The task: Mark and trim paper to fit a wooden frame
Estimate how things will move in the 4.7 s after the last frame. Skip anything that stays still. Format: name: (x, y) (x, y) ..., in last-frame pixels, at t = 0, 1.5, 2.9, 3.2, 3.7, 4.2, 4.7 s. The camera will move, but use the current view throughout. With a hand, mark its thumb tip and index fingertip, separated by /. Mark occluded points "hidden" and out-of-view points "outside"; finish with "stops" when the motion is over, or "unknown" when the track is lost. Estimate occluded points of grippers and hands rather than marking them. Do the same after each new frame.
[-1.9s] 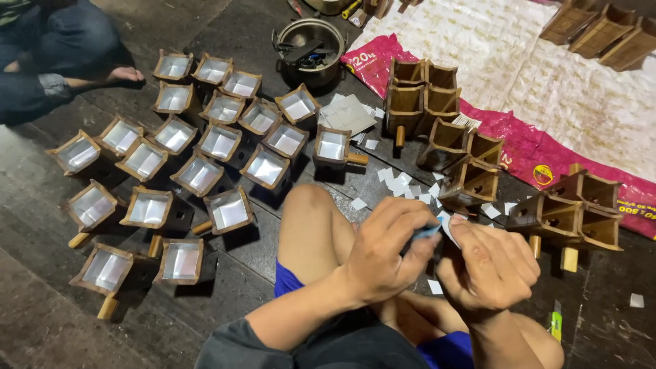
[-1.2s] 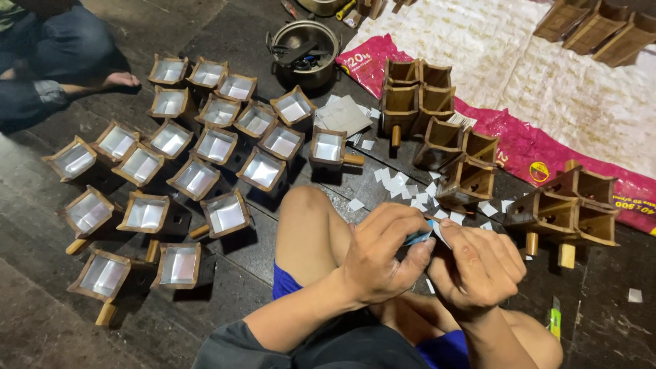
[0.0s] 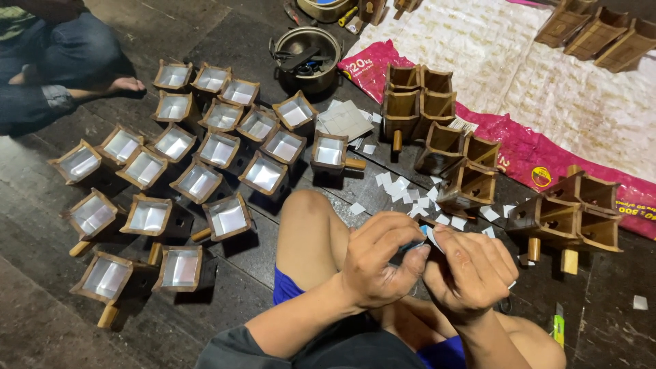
silver foil paper liner with blue and white back: (422, 238) (414, 253) (440, 300) (540, 293) (566, 299) (549, 288) (501, 263)
square wooden frame box: hidden (440, 227) (440, 227) (440, 227) (440, 222) (446, 206) (422, 208)
left hand: (423, 245)/(421, 239) (412, 226)/(415, 232) (445, 319)/(455, 279) (428, 274)/(435, 221) (421, 239)/(417, 196) (401, 220)/(400, 164) (423, 239)/(406, 211)
right hand: (445, 242)/(436, 232) (433, 237)/(427, 234) (433, 320)/(453, 283) (530, 301)/(551, 288) (557, 310)/(576, 298) (537, 302)/(577, 296) (481, 281)/(530, 257)

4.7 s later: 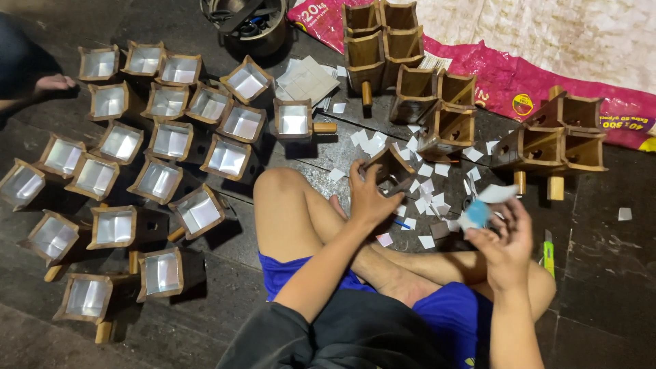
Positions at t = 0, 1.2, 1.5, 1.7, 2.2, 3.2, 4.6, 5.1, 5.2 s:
silver foil paper liner with blue and white back: (484, 208) (405, 191) stops
square wooden frame box: (388, 172) (404, 187) (401, 187) (401, 187) (401, 186) (400, 182) (402, 187) (408, 185) (407, 184)
left hand: (404, 197)/(382, 170) (382, 209)/(381, 190) (381, 188)/(384, 184) (385, 190)/(385, 186) (387, 190)/(387, 187) (390, 208)/(384, 202) (392, 204)/(387, 178) (392, 192)/(386, 170) (394, 192)/(386, 170)
right hand: (465, 230)/(513, 197) (411, 217)/(415, 166) (407, 214)/(406, 172) (407, 211)/(406, 171) (401, 210)/(405, 173) (398, 210)/(404, 174) (399, 211)/(403, 176) (425, 193)/(428, 191) (426, 191)/(427, 188)

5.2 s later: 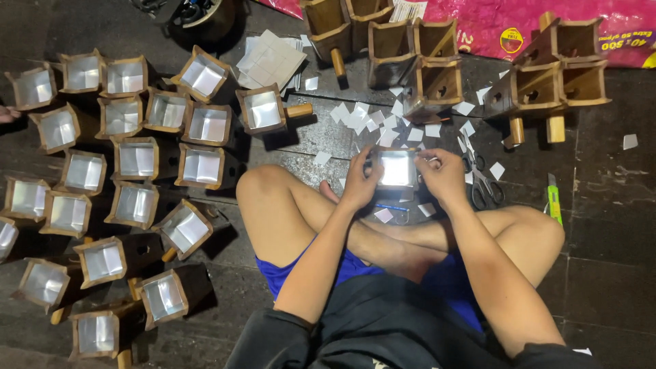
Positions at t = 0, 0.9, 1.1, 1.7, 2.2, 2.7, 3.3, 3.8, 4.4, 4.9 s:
left hand: (385, 169)/(373, 146) (403, 185)/(373, 145) (403, 185)/(373, 146) (403, 185)/(375, 146) (403, 186)/(374, 147) (386, 166)/(375, 148) (380, 160)/(374, 151) (382, 166)/(371, 153) stops
right hand: (419, 160)/(420, 156) (422, 161)/(417, 161) (421, 161)/(418, 162) (421, 162)/(417, 161) (421, 164)/(416, 163) (412, 175)/(422, 166) (412, 161)/(417, 158) (410, 162)/(415, 159) (409, 159)/(415, 153) (396, 149)/(400, 149)

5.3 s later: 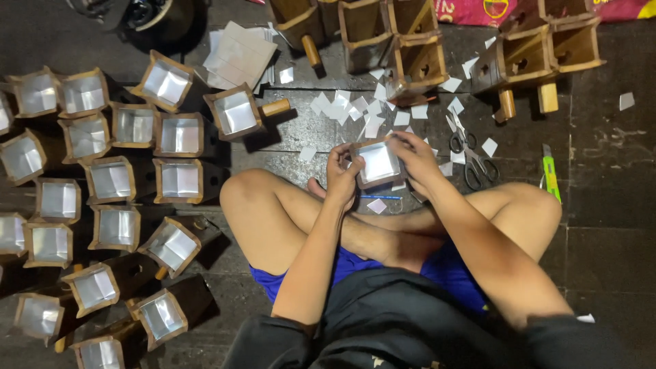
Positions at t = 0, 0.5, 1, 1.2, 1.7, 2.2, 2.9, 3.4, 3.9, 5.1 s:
left hand: (363, 157)/(350, 143) (365, 157)/(354, 145) (367, 158)/(356, 146) (366, 157)/(357, 146) (366, 157)/(355, 146) (367, 159)/(359, 147) (387, 183)/(361, 140) (371, 169)/(349, 143) (367, 159)/(356, 143) (367, 160)/(356, 145)
right hand: (389, 141)/(392, 133) (394, 154)/(398, 139) (377, 139)/(382, 138) (376, 144)/(384, 141) (388, 150)/(392, 141) (391, 159)/(395, 141) (393, 178)/(405, 143) (398, 157)/(401, 145) (398, 155)/(401, 144) (394, 143)/(397, 144)

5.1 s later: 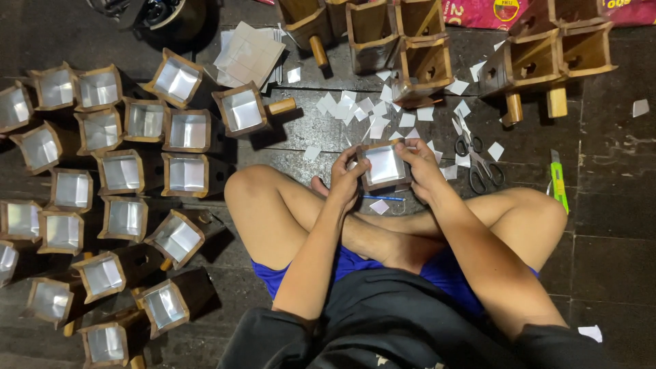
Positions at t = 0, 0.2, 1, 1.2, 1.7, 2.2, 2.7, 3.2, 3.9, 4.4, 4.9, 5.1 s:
silver foil paper liner with blue and white back: (383, 165) (382, 165) (382, 165) (380, 163) (380, 164) (381, 164) (347, 139) (321, 140) (350, 193) (353, 204) (358, 207) (359, 208)
square wooden frame box: (383, 167) (382, 167) (383, 168) (380, 165) (380, 166) (381, 166) (363, 141) (363, 133) (354, 193) (356, 203) (361, 205) (362, 206)
blue pencil: (383, 198) (383, 198) (383, 198) (383, 198) (383, 198) (383, 198) (383, 198) (397, 208) (469, 259) (643, 343) (592, 329) (591, 332)
left hand: (369, 158)/(359, 143) (374, 160)/(361, 145) (368, 152)/(375, 144) (358, 151)/(341, 136) (360, 162)/(349, 151) (362, 164)/(352, 156) (329, 142)/(333, 135) (307, 136)/(318, 119) (302, 187)/(302, 138) (298, 199)/(293, 148) (303, 201)/(296, 153) (306, 202)/(298, 152)
right hand: (397, 143)/(400, 143) (395, 143)/(398, 144) (391, 141)/(398, 143) (396, 142)/(397, 145) (397, 149)/(405, 146) (396, 147)/(405, 149) (454, 152)/(469, 144) (378, 209)/(376, 199) (508, 222)/(498, 207) (582, 248)/(634, 232) (489, 208)/(537, 205) (478, 202)/(524, 209)

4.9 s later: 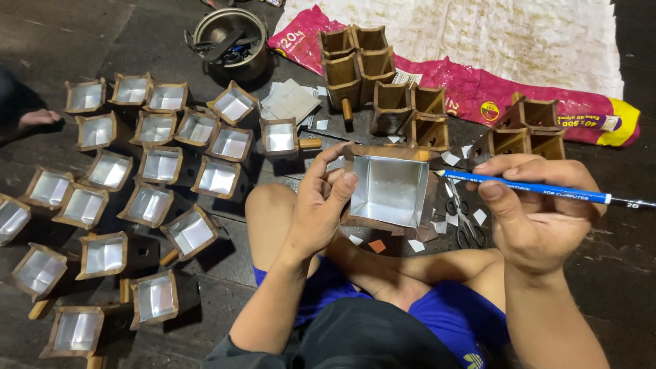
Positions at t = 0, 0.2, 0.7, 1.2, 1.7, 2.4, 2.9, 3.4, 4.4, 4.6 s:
silver foil paper liner with blue and white back: (388, 191) (390, 191) (382, 181) (382, 179) (368, 176) (376, 187) (375, 177) (371, 124) stops
square wooden frame box: (391, 190) (392, 190) (383, 181) (384, 179) (400, 179) (401, 191) (390, 177) (380, 127) (371, 124) (373, 125)
blue pencil: (541, 190) (539, 190) (507, 234) (512, 216) (558, 261) (557, 186) (542, 203) (526, 183) (499, 141) (506, 121)
left hand: (351, 176)/(349, 147) (354, 177)/(351, 147) (345, 165)/(342, 141) (346, 164)/(345, 144) (341, 158)/(349, 145) (348, 164)/(360, 150) (347, 162)/(354, 150) (345, 149)/(344, 140) (349, 154)/(335, 147) (351, 156)/(331, 149)
right hand: (485, 181)/(514, 179) (479, 177)/(507, 182) (453, 227)/(476, 229) (455, 211)/(466, 210) (531, 263)/(567, 256) (478, 173)/(520, 166) (452, 192)/(478, 186) (462, 153)/(487, 163) (437, 119)/(459, 127) (451, 106)/(475, 108)

